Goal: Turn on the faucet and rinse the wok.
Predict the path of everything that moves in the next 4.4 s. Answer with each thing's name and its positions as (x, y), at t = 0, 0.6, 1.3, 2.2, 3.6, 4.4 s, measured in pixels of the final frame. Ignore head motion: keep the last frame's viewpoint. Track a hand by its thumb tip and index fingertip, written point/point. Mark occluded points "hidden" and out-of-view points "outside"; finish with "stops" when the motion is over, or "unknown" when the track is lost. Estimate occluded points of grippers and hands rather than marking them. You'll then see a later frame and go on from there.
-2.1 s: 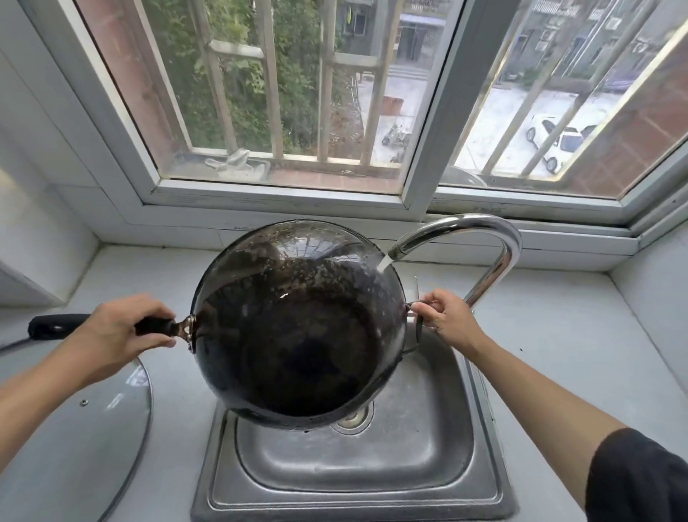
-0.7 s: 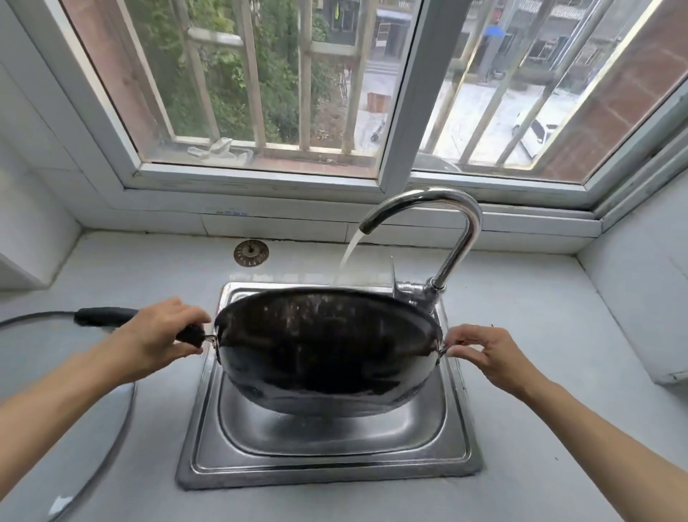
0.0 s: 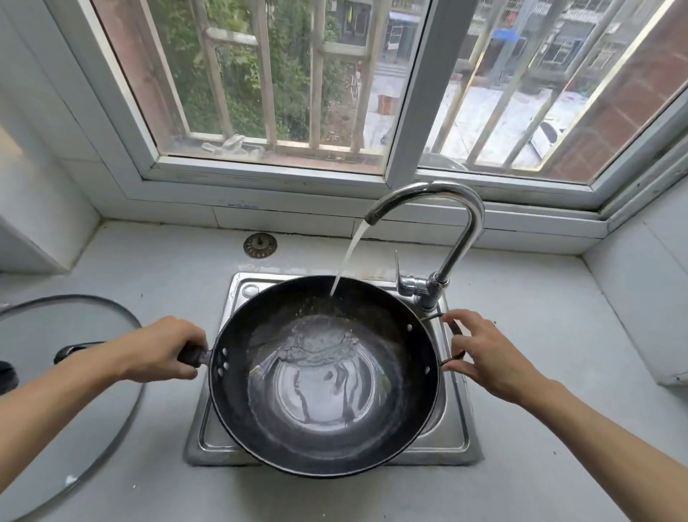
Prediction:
black wok with long handle: (324, 375) (321, 351) (335, 322) (337, 294) (361, 292) (345, 294)
left hand: (190, 373)/(197, 362) (191, 350)/(197, 340) (210, 353)/(219, 333) (213, 315)/(221, 305) (245, 267)/(256, 254) (224, 303)/(232, 286)
right hand: (443, 370)/(459, 363) (430, 359)/(423, 303) (428, 358)/(442, 320) (421, 311)/(449, 314) (435, 344)/(461, 337) (431, 332)/(453, 319)

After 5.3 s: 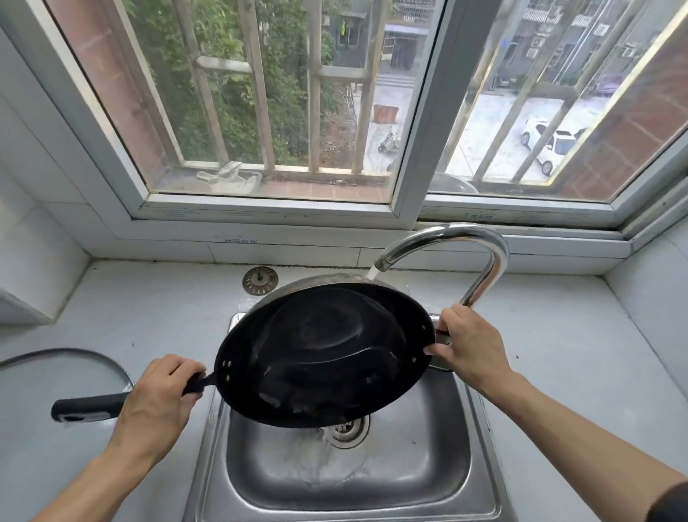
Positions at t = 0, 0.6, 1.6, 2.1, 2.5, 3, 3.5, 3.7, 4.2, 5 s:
black wok with long handle: (326, 351) (347, 351) (352, 352) (323, 356) (302, 356) (323, 380) (340, 404) (336, 420) stops
left hand: (195, 407)/(203, 379) (218, 383)/(227, 366) (224, 335)/(238, 321) (192, 403)/(200, 376) (173, 433)/(179, 405) (182, 421)/(191, 388) (203, 395)/(209, 378) (203, 407)/(209, 390) (202, 410)/(207, 396) (207, 424)/(211, 406)
right hand: (426, 351)/(447, 335) (439, 384)/(462, 367) (437, 389)/(461, 383) (423, 355)/(445, 341) (410, 341)/(429, 326) (423, 338)/(430, 325) (440, 357)/(444, 352) (435, 373)/(439, 367) (431, 380)/(437, 367) (399, 345)/(408, 310)

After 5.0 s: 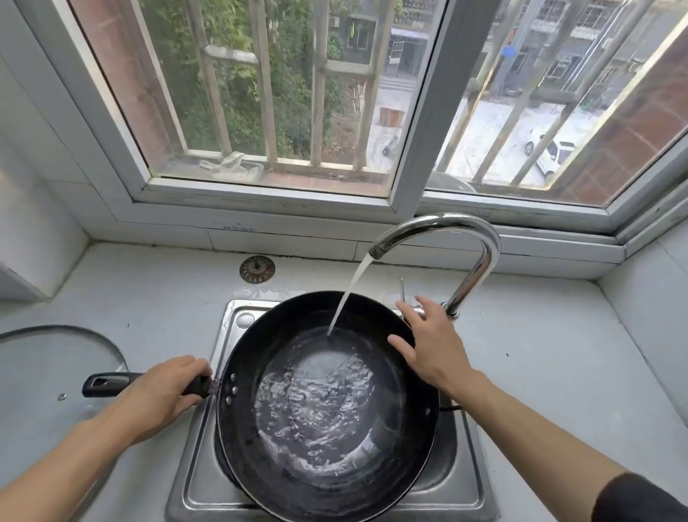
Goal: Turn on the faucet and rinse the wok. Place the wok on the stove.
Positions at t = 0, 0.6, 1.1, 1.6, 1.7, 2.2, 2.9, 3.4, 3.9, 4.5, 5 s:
black wok with long handle: (328, 408) (332, 408) (333, 407) (333, 407) (333, 415) (349, 446) (348, 468) (364, 471) (382, 492) outside outside
left hand: (198, 404)/(203, 387) (201, 406)/(207, 388) (196, 418)/(205, 392) (171, 415)/(197, 398) (168, 417)/(193, 401) (185, 434)/(199, 423) (159, 458)/(177, 443) (165, 466)/(176, 452) (141, 516)/(180, 487) (124, 499)/(156, 483) outside
right hand: (391, 335)/(401, 302) (394, 307)/(408, 278) (447, 411)/(421, 343) (470, 404)/(439, 369) (472, 408)/(446, 375) (508, 412)/(492, 395) (520, 429)/(508, 415) (544, 419)/(523, 403) (548, 433)/(500, 374) outside/(541, 492) unknown

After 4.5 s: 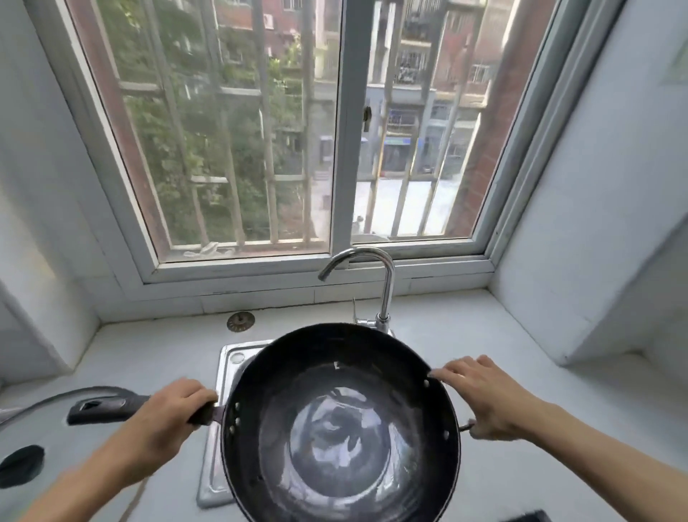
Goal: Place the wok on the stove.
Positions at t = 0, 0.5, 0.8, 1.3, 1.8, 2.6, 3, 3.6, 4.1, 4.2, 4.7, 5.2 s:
black wok with long handle: (341, 430) outside outside hidden hidden hidden hidden hidden hidden hidden hidden hidden
left hand: (190, 433)/(213, 410) (347, 438)/(357, 426) outside outside unknown
right hand: (468, 423)/(425, 372) outside outside unknown

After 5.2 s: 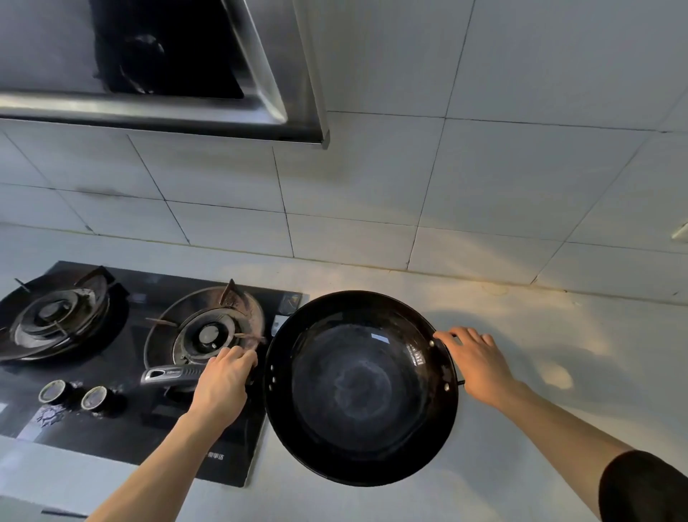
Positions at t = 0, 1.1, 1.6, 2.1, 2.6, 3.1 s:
black wok with long handle: (361, 387) (353, 381) (333, 386) (335, 382) (356, 369) (357, 368)
left hand: (225, 397)/(248, 373) (248, 470)/(251, 450) (266, 505)/(255, 497) (284, 508)/(276, 504) (358, 503)/(342, 482) (324, 456)/(332, 417)
right hand: (475, 368)/(437, 329) (426, 390)/(427, 355) (354, 472)/(377, 455) (365, 476)/(390, 469) (405, 437)/(423, 424) (399, 445)/(421, 415)

